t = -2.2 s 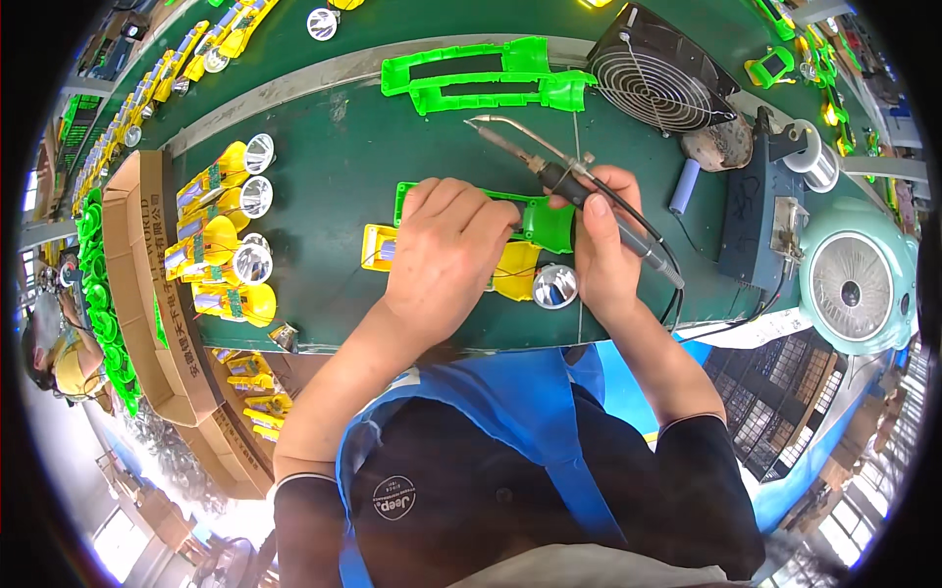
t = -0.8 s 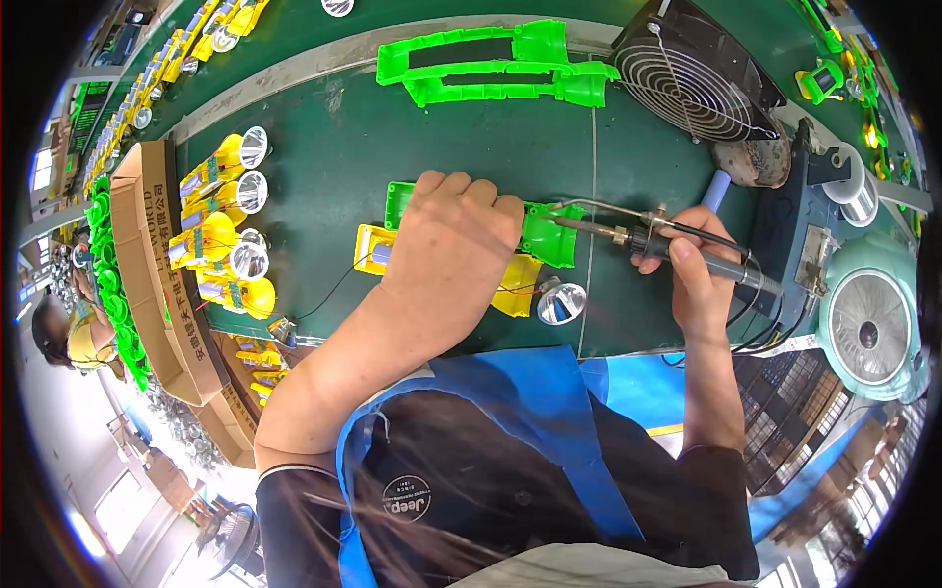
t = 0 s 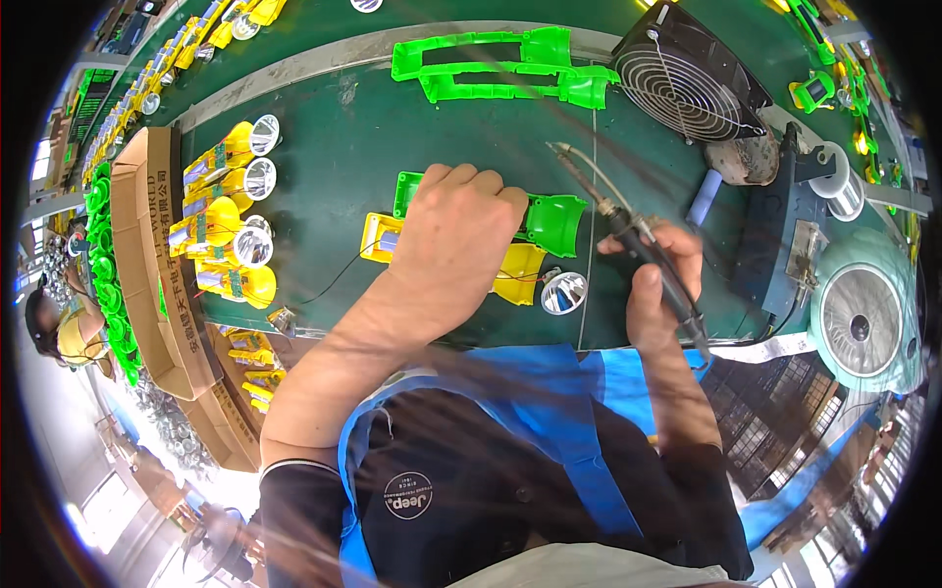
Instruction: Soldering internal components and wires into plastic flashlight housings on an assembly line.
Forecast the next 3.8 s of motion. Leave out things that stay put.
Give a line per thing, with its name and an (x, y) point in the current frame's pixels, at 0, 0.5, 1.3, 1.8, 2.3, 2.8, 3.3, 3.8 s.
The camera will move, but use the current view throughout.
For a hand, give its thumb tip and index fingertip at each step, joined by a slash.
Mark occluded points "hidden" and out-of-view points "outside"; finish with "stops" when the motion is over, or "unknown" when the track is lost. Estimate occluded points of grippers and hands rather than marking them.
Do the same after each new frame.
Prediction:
soldering iron: (640, 247) (652, 237) (621, 251) (615, 267) (631, 257) (584, 79) (599, 154) (565, 202)
green flashlight housing half: (500, 215) (490, 202) (490, 202) (490, 202) (490, 202) (503, 207) (383, 264) outside
yellow flashlight housing with electronics: (456, 257) (456, 257) (469, 262) (470, 270) (469, 262) (462, 258) (405, 285) outside
green flashlight housing half: (515, 84) (515, 84) (515, 84) (515, 84) (515, 84) (500, 83) (532, 153) (542, 161)
left hand: (503, 219)/(502, 221) (347, 264)/(354, 224) (454, 270)/(454, 271) (463, 269)/(460, 269) (462, 261)/(458, 262) (438, 189)/(450, 163) (355, 303)/(324, 282) outside
right hand: (644, 273)/(650, 229) (658, 252)/(661, 219) (608, 240)/(605, 231) (600, 259)/(603, 245) (633, 245)/(627, 233) (569, 113)/(573, 65) (592, 167)/(594, 146) (558, 217)/(562, 197)

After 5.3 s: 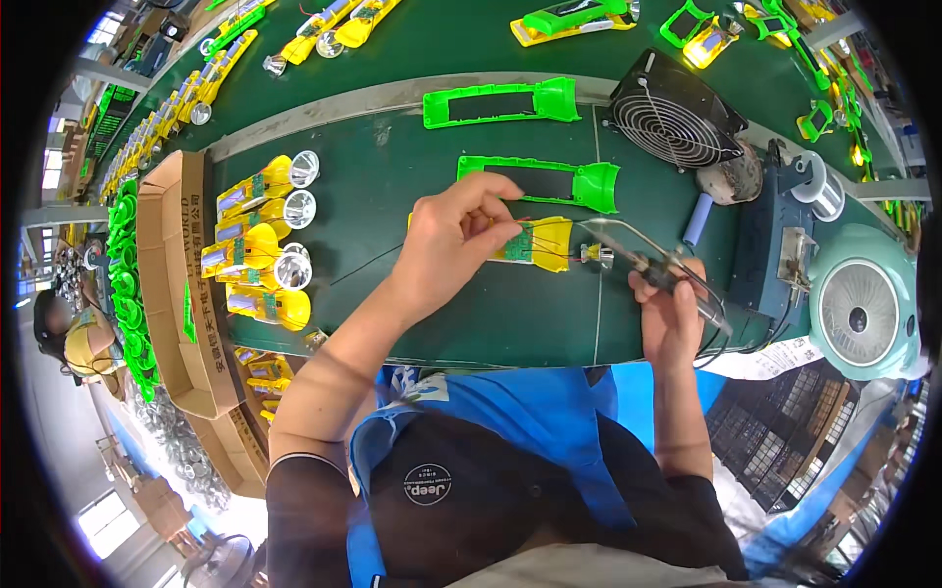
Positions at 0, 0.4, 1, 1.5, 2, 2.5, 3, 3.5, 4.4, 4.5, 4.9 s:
soldering iron: (665, 276) (618, 287) (613, 287) (619, 285) (642, 266) (616, 184) (626, 217) (616, 222) (612, 231) (615, 231) (640, 229)
green flashlight housing half: (537, 181) (537, 181) (537, 181) (537, 181) (537, 181) (532, 181) (547, 213) stops
yellow flashlight housing with electronics: (497, 241) (489, 238) (488, 240) (487, 241) (491, 238) (455, 248) stops
left hand: (510, 226)/(516, 206) (491, 248)/(496, 240) (490, 249)/(496, 239) (490, 249)/(492, 240) (489, 248)/(495, 237) (543, 229)/(546, 220) (478, 191)/(476, 185) (485, 204)/(487, 199) stops
right hand: (685, 284)/(670, 269) (616, 290)/(626, 283) (607, 292)/(620, 283) (615, 296)/(625, 285) (639, 280)/(652, 256) (602, 200)/(617, 166) (630, 213)/(631, 203) (614, 208)/(614, 211) (603, 225)/(606, 218) (610, 223)/(612, 220) (641, 223)/(643, 219)

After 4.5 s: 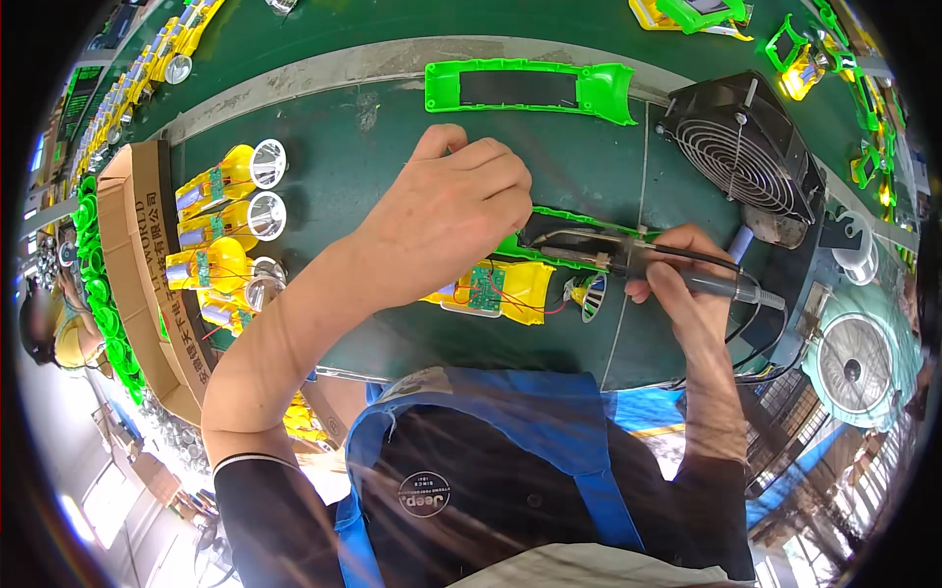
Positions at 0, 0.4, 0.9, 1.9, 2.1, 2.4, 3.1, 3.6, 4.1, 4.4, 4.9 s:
soldering iron: (653, 268) (682, 272) (694, 285) (690, 283) (685, 282) (679, 293) (670, 309) (681, 302) (669, 311) (660, 314) (648, 330)
green flashlight housing half: (574, 241) (576, 240) (576, 238) (542, 256) (537, 259) (535, 260) (535, 257) (535, 248) stops
yellow flashlight housing with electronics: (471, 287) (471, 287) (471, 287) (471, 287) (471, 287) (471, 287) (471, 287) (471, 287) (500, 312) stops
left hand: (500, 221)/(506, 216) (497, 216)/(502, 217) (485, 241)/(505, 227) (537, 269)/(545, 269) (540, 265)/(541, 270) (540, 268)/(538, 273) (545, 265)/(542, 270) (402, 335)/(397, 319) (485, 323)/(492, 323) (495, 320)/(499, 325) (493, 316)/(502, 320)
right hand: (651, 260)/(650, 249) (688, 273)/(684, 254) (704, 292)/(702, 267) (692, 273)/(681, 260) (670, 273)/(665, 261) (666, 286)/(668, 268) (668, 326)/(677, 296) (693, 317)/(696, 293) (684, 307)/(675, 287) (656, 306)/(649, 291) (636, 324)/(637, 308)

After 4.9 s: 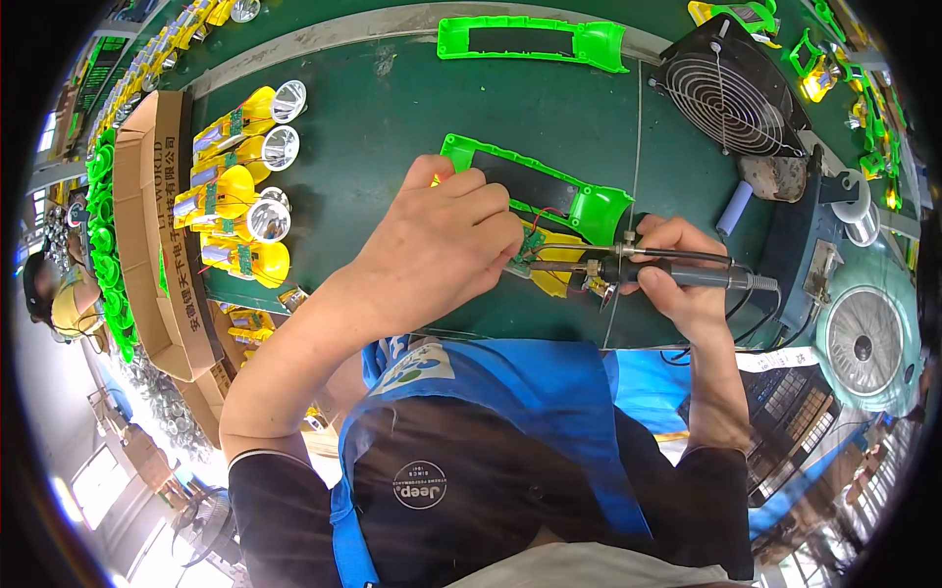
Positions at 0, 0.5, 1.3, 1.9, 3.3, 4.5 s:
soldering iron: (651, 272) (678, 235) (633, 146) (620, 207) (668, 273) (684, 268)
green flashlight housing half: (536, 185) (536, 185) (383, 153) outside stops
yellow flashlight housing with electronics: (503, 245) (508, 239) (401, 195) outside stops
green flashlight housing half: (531, 41) (531, 41) (572, 106) (586, 160) (553, 107) (553, 107)
yellow flashlight housing with electronics: hidden hidden outside outside (515, 204) (506, 209)
left hand: (492, 252)/(501, 249) (487, 249)/(501, 243) (353, 230)/(322, 180) outside (520, 213)/(520, 201) (508, 216)/(514, 210)
right hand: (638, 264)/(639, 251) (690, 241)/(682, 219) (599, 133)/(616, 106) (593, 212)/(617, 185) (676, 279)/(677, 261) (680, 274)/(687, 249)

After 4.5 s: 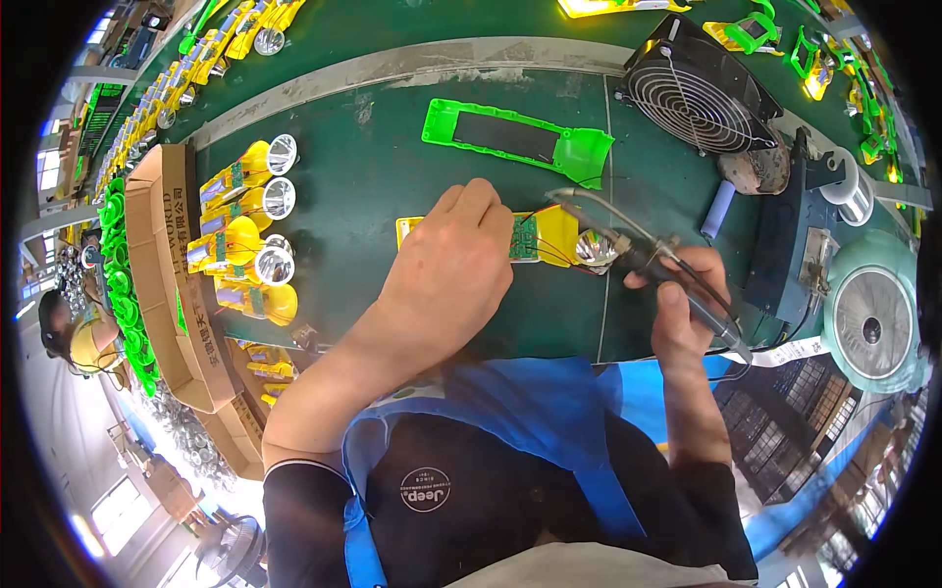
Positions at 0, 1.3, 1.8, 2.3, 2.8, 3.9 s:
soldering iron: (665, 278) (630, 223) (627, 226) (640, 234) (670, 244) (662, 239)
green flashlight housing half: (517, 140) (540, 197) (539, 199) (541, 200) (553, 202) (518, 226)
yellow flashlight housing with electronics: (493, 237) (456, 265) stops
left hand: (490, 245)/(494, 240) (478, 184)/(476, 180) (474, 183)/(478, 182) (475, 183)/(475, 182) (466, 189)/(479, 181) (515, 234)/(519, 236)
right hand: (661, 285)/(668, 259) (619, 211)/(620, 205) (611, 212)/(616, 207) (637, 221)/(638, 214) (669, 240)/(672, 221) (654, 229)/(651, 222)

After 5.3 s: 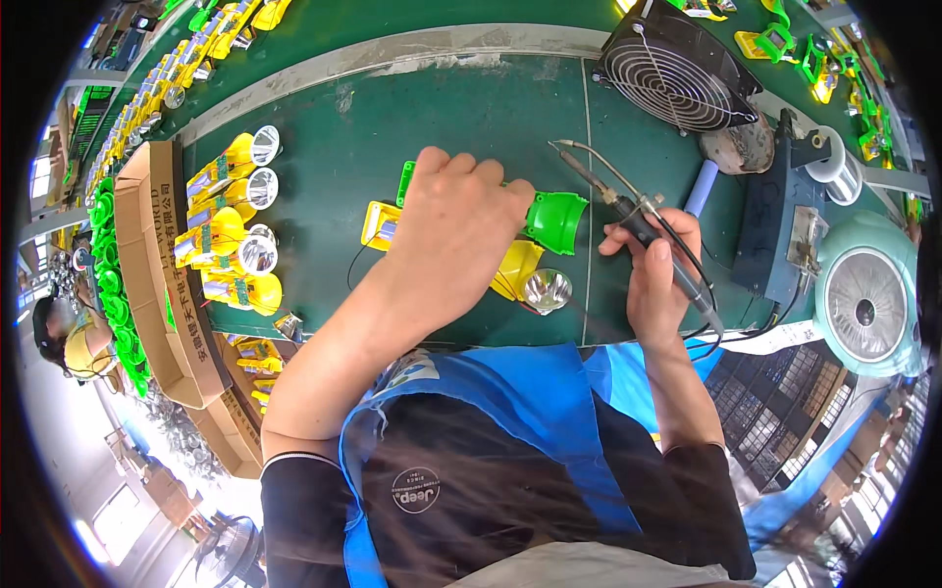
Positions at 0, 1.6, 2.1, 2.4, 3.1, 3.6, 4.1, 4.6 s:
soldering iron: (642, 231) (611, 262) (629, 265) (645, 256) (671, 244) (664, 254) (671, 231) (691, 200)
green flashlight housing half: (495, 206) (501, 199) (501, 199) (501, 199) (405, 76) outside stops
yellow flashlight housing with electronics: (453, 251) (476, 262) (469, 258) (469, 250) (420, 107) outside stops
yellow flashlight housing with electronics: hidden hidden hidden hidden outside outside (243, 97) (230, 178)
left hand: (505, 216)/(497, 214) (462, 266)/(465, 261) (464, 259)/(463, 259) (464, 261)/(470, 257) (385, 142)/(360, 98) outside (284, 95)/(240, 75) (165, 289)/(150, 274)
right hand: (655, 242)/(649, 214) (601, 252)/(602, 240) (632, 256)/(625, 242) (673, 253)/(655, 236) (700, 246)/(678, 232) (703, 265)/(678, 249) (711, 235)/(686, 215) (707, 212)/(679, 201)

